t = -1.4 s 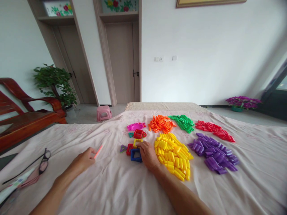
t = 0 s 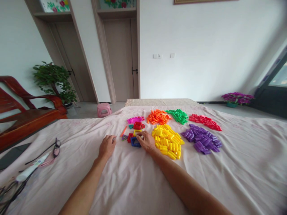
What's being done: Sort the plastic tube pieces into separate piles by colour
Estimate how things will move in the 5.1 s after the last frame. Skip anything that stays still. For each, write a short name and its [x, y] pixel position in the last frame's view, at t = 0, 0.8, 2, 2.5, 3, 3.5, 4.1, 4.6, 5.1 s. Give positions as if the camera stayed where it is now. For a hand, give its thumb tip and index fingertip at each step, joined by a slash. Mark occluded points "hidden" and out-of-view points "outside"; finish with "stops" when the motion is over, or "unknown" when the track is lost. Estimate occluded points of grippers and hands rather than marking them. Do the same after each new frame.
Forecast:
pink flower-shaped toy plate: [135, 119] [135, 119] [135, 119] [135, 119] [135, 119] [136, 116] [154, 136] [177, 128] [155, 126]
pile of yellow tube pieces: [168, 140] [168, 140] [168, 140] [168, 140] [168, 140] [168, 140] [168, 140] [168, 140] [156, 145]
left hand: [115, 139]/[116, 138] [134, 145]/[135, 140] [130, 142]/[129, 136] [139, 150]/[141, 135] unknown
right hand: [138, 136]/[137, 136] [139, 137]/[137, 139] [173, 124]/[170, 126] [171, 126]/[168, 127] [167, 126]/[164, 126] [167, 126]/[164, 130] [158, 138]/[158, 137] [183, 131]/[183, 131] [158, 133]/[158, 132]

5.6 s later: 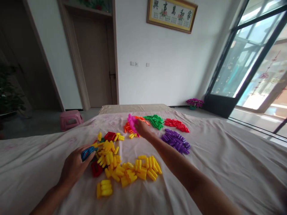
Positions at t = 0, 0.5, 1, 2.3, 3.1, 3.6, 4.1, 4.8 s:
pink flower-shaped toy plate: [132, 124] [145, 116] [133, 123] [143, 117] [117, 123] [110, 136] [146, 132] [115, 137]
pile of orange tube pieces: [129, 127] [129, 127] [132, 131] [119, 154] [121, 153] [117, 152] [119, 152] [114, 154]
left hand: [94, 152]/[92, 147] [96, 149]/[96, 145] [93, 146]/[92, 140] [91, 147]/[91, 142] [89, 145]/[92, 141] [89, 146]/[89, 143] [87, 146]/[88, 142] [95, 150]/[94, 142]
right hand: [136, 124]/[136, 124] [147, 116]/[146, 116] [137, 123]/[136, 124] [144, 116]/[145, 114] [124, 123]/[122, 123] [117, 134]/[113, 134] [147, 131]/[146, 131] [118, 141]/[116, 140]

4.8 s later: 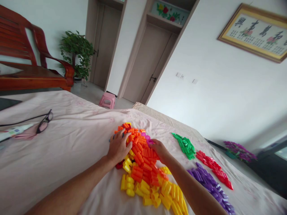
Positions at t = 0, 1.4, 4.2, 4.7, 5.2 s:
pink flower-shaped toy plate: [148, 140] [179, 192] [154, 138] stops
pile of yellow tube pieces: [152, 190] [161, 193] [122, 173] stops
pile of orange tube pieces: [143, 156] [130, 154] [119, 147] stops
left hand: [130, 141]/[131, 133] [139, 192]/[146, 165] [129, 123]/[125, 121] [131, 127]/[132, 124] [130, 126]/[131, 124]
right hand: [150, 146]/[147, 143] [183, 196]/[181, 195] [159, 140]/[158, 137] unknown

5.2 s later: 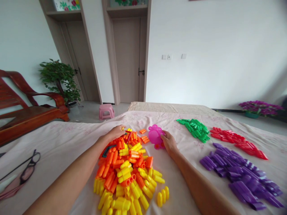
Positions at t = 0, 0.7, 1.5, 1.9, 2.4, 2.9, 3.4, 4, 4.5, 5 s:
pink flower-shaped toy plate: [156, 136] [145, 137] [254, 150] [267, 174] [186, 152] [225, 157] [237, 185] [168, 146] [171, 149] [170, 149]
pile of yellow tube pieces: [128, 191] [128, 191] [118, 190] [113, 189] stops
pile of orange tube pieces: [121, 159] [123, 163] [110, 164] stops
pile of purple tube pieces: [238, 173] [238, 173] [238, 173] [236, 174] [187, 171] [188, 186] [204, 188] [161, 173] stops
left hand: [125, 132]/[127, 129] [138, 143]/[139, 143] outside [160, 196]/[178, 195] outside outside [159, 170]/[160, 167] [159, 206]/[166, 193] [160, 205]/[167, 191] [161, 206]/[168, 193]
right hand: [162, 135]/[160, 131] [152, 138]/[148, 132] [268, 157]/[265, 148] [277, 176]/[266, 165] [191, 154]/[185, 146] [236, 159]/[230, 150] [249, 187]/[242, 176] [173, 145]/[173, 137] [176, 148]/[176, 140] [176, 149]/[175, 141]

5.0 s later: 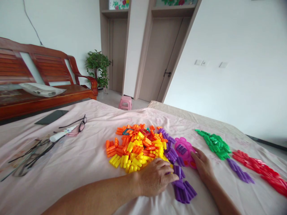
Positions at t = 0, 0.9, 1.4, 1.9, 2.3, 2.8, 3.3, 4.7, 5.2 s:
pink flower-shaped toy plate: [184, 151] [184, 151] [186, 151] [186, 151] [185, 151] [186, 151] [185, 151] [248, 166] [246, 148]
pile of purple tube pieces: [176, 164] [176, 164] [176, 164] [177, 165] [174, 149] stops
left hand: [171, 183]/[179, 178] [171, 183]/[180, 179] outside outside/[209, 209] [173, 159]/[172, 157] [144, 132]/[146, 132] [125, 147]/[128, 135] [128, 129]/[128, 123] unknown
right hand: [191, 152]/[191, 147] [190, 151]/[191, 147] [192, 150]/[192, 146] [193, 150]/[192, 146] [192, 151]/[192, 147] [192, 151]/[192, 147] [192, 151]/[191, 148] [264, 176]/[262, 170] [256, 156]/[254, 153]

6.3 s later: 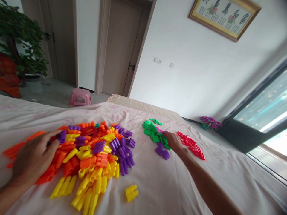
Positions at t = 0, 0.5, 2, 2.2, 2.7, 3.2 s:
pink flower-shaped toy plate: [160, 131] [168, 124] [174, 145] [162, 140] [136, 137] [115, 122]
pile of purple tube pieces: [122, 149] [122, 149] [122, 149] [122, 149] [122, 154] [109, 161]
pile of green tube pieces: [155, 133] [149, 139] [149, 139] [145, 139] [137, 144] [116, 131]
right hand: [167, 137]/[163, 133] [173, 128]/[171, 124] [177, 152]/[176, 150] [169, 149]/[166, 147] [138, 149]/[135, 145] [123, 136]/[120, 129]

